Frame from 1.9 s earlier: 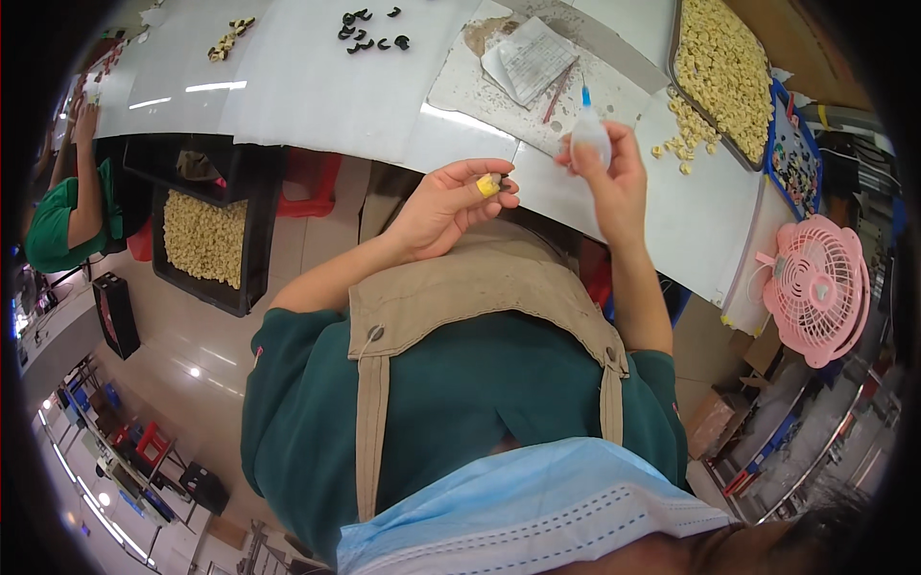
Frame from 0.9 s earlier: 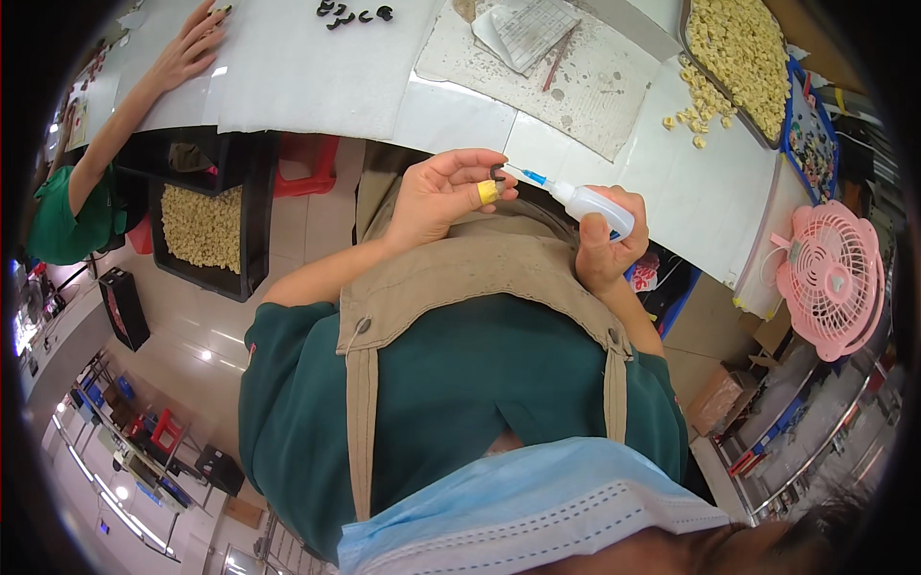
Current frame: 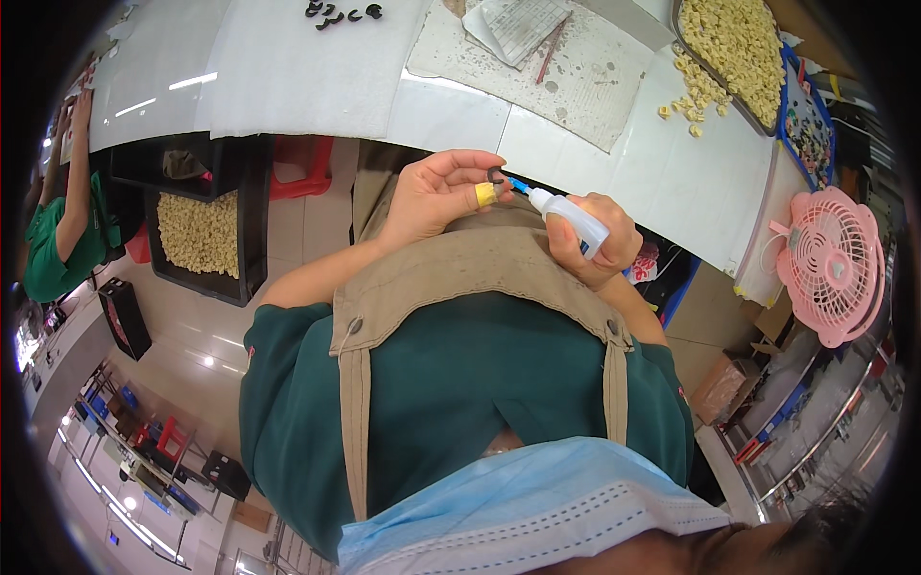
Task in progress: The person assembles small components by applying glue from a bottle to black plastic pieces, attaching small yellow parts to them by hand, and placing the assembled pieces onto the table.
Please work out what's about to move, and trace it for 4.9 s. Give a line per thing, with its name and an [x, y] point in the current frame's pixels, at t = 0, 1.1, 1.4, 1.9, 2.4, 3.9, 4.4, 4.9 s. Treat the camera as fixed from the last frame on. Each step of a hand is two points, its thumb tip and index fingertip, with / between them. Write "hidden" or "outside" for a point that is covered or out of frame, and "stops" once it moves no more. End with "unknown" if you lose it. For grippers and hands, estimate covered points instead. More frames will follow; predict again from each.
glue bottle with blue nozzle: [574, 221] [577, 226] [578, 226] [620, 156] [573, 66] stops
black curved plastic piece: hidden [494, 172] [492, 169] [490, 165] [489, 155] [504, 198] [505, 193] [507, 187]
small yellow part: hidden hidden hidden hidden hidden [515, 204] [506, 234] [509, 193]
right hand: [545, 214]/[572, 202] [548, 219]/[573, 209] [550, 217]/[572, 207] [611, 155]/[634, 144] [630, 86]/[641, 79] [516, 202]/[512, 175] [498, 238]/[503, 214] [516, 201]/[523, 170]

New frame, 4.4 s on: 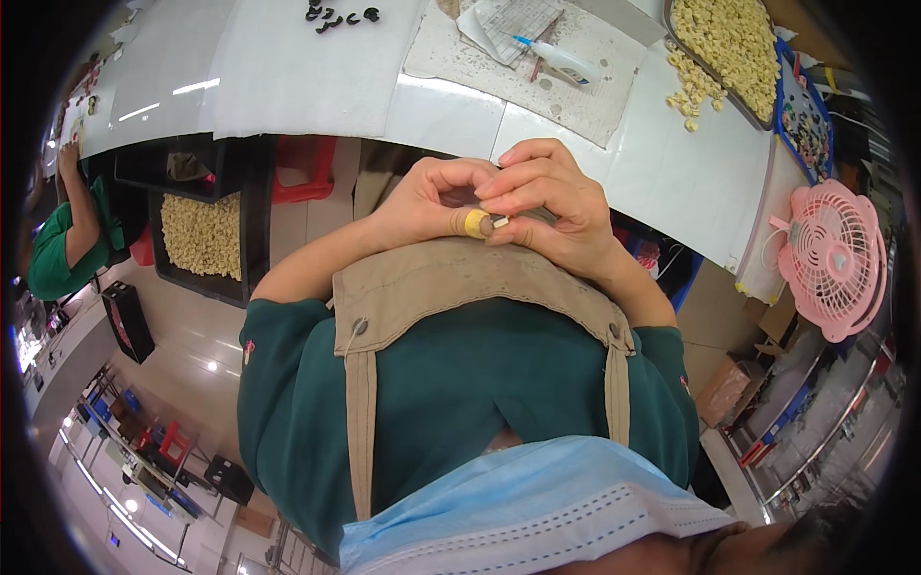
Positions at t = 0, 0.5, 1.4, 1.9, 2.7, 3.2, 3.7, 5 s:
glue bottle with blue nozzle: [564, 62] [564, 62] [564, 62] [564, 62] [564, 62] [566, 95] [539, 146] [593, 194]
black curved plastic piece: [499, 184] [499, 180] [277, 73] [210, 56] stops
small yellow part: [499, 223] [500, 185] [274, 76] [207, 59] stops
left hand: [491, 236]/[504, 213] [489, 177]/[517, 179] [280, 58]/[276, 44] outside outside [474, 123]/[485, 102] [499, 163]/[507, 141] [485, 181]/[491, 154]
right hand: [494, 231]/[498, 207] [512, 195]/[517, 164] [515, 176]/[539, 114] [535, 160]/[548, 121] [604, 92]/[611, 73] [554, 114]/[551, 88] [527, 162]/[533, 133] [576, 198]/[593, 180]

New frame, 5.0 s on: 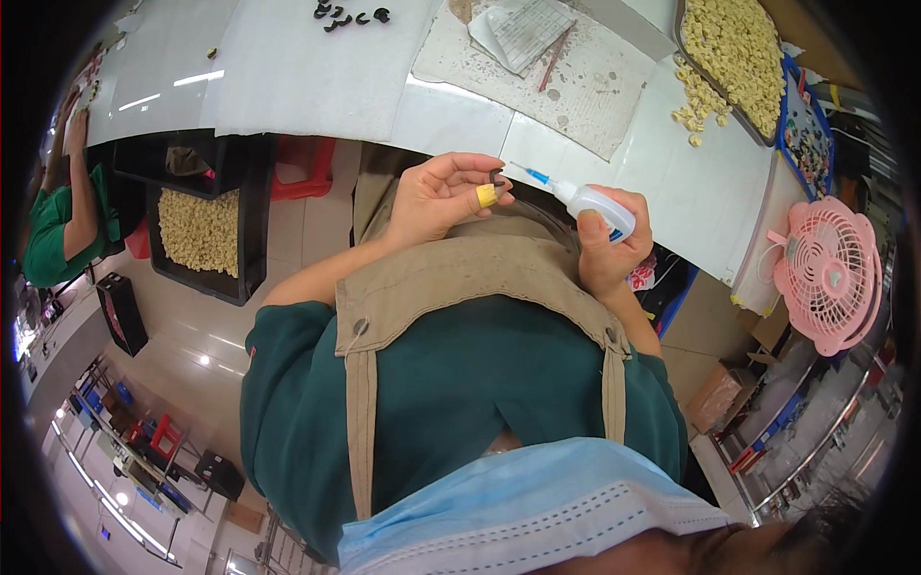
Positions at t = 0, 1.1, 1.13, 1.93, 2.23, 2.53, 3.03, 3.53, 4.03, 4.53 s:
glue bottle with blue nozzle: [597, 210] [579, 223] [579, 223] [579, 229] [591, 223] [611, 94] [575, 80] stops
black curved plastic piece: [497, 177] hidden hidden hidden [494, 175] [488, 174] [484, 173] [503, 167] [516, 182] [502, 217]
small yellow part: hidden hidden hidden hidden hidden hidden hidden [595, 151] [525, 183] [506, 222]
right hand: [580, 212]/[597, 194] [550, 214]/[574, 208] [550, 214]/[574, 208] [549, 218]/[574, 215] [562, 213]/[586, 206] [604, 86]/[613, 96] [674, 116]/[678, 103] [597, 158]/[605, 143] [531, 194]/[527, 166] [512, 228]/[517, 211]

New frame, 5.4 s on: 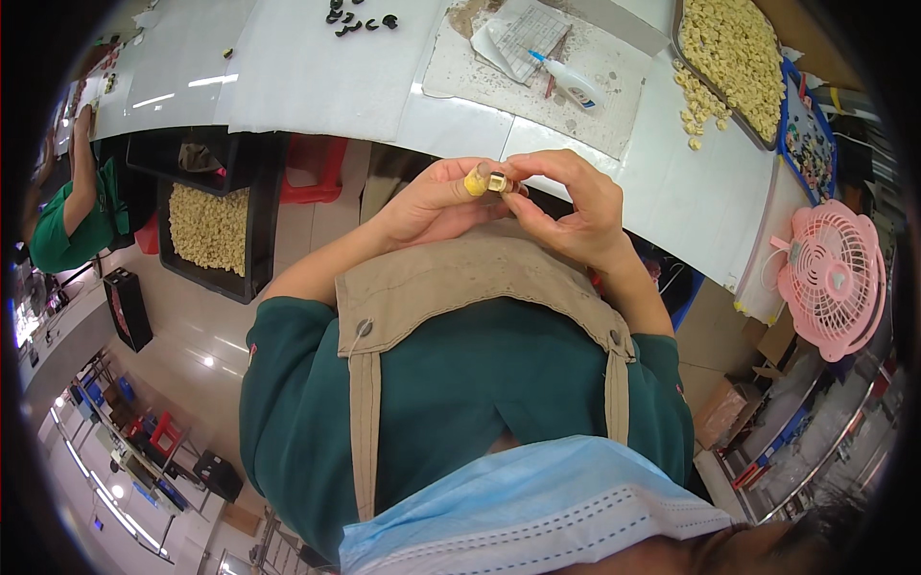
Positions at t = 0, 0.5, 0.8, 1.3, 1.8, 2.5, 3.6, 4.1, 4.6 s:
black curved plastic piece: [498, 177] [499, 175] [507, 161] [352, 84] [223, 51] stops
small yellow part: [497, 183] [499, 181] [507, 166] [349, 87] [220, 52] stops
left hand: [483, 171]/[518, 175] [481, 165]/[518, 172] [481, 162]/[508, 162] [238, 44]/[229, 45] [211, 103]/[206, 98] [351, 262]/[345, 261] [354, 228]/[369, 232] [325, 210]/[331, 210] outside
right hand: [519, 190]/[519, 159] [516, 188]/[518, 158] [509, 176]/[509, 151] [735, 439]/[761, 413] outside outside [590, 203]/[590, 209] [585, 156]/[585, 154] [610, 174]/[613, 170]

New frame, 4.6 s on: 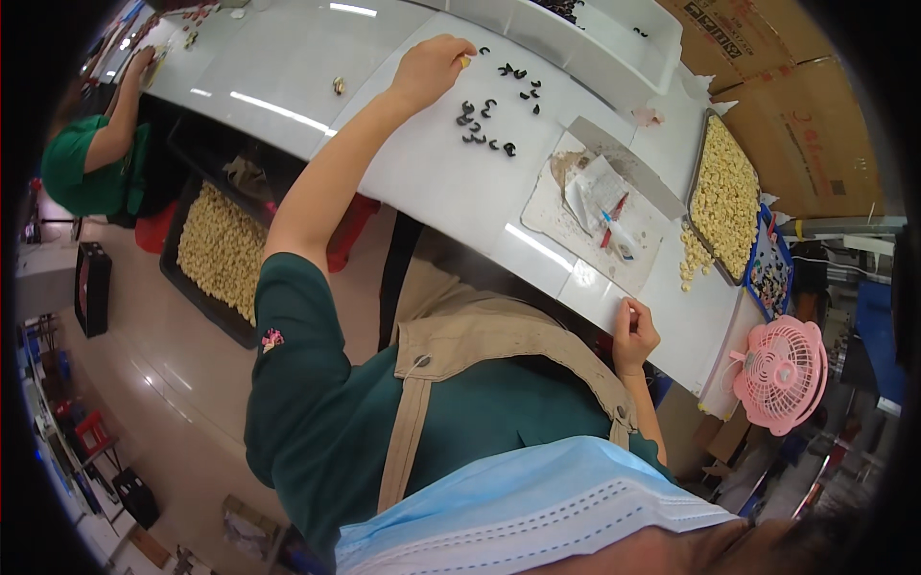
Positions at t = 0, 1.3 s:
black curved plastic piece: [484, 50] [501, 180]
left hand: [460, 59]/[473, 50] [495, 187]/[501, 173]
right hand: [625, 305]/[626, 302] [640, 240]/[649, 231]

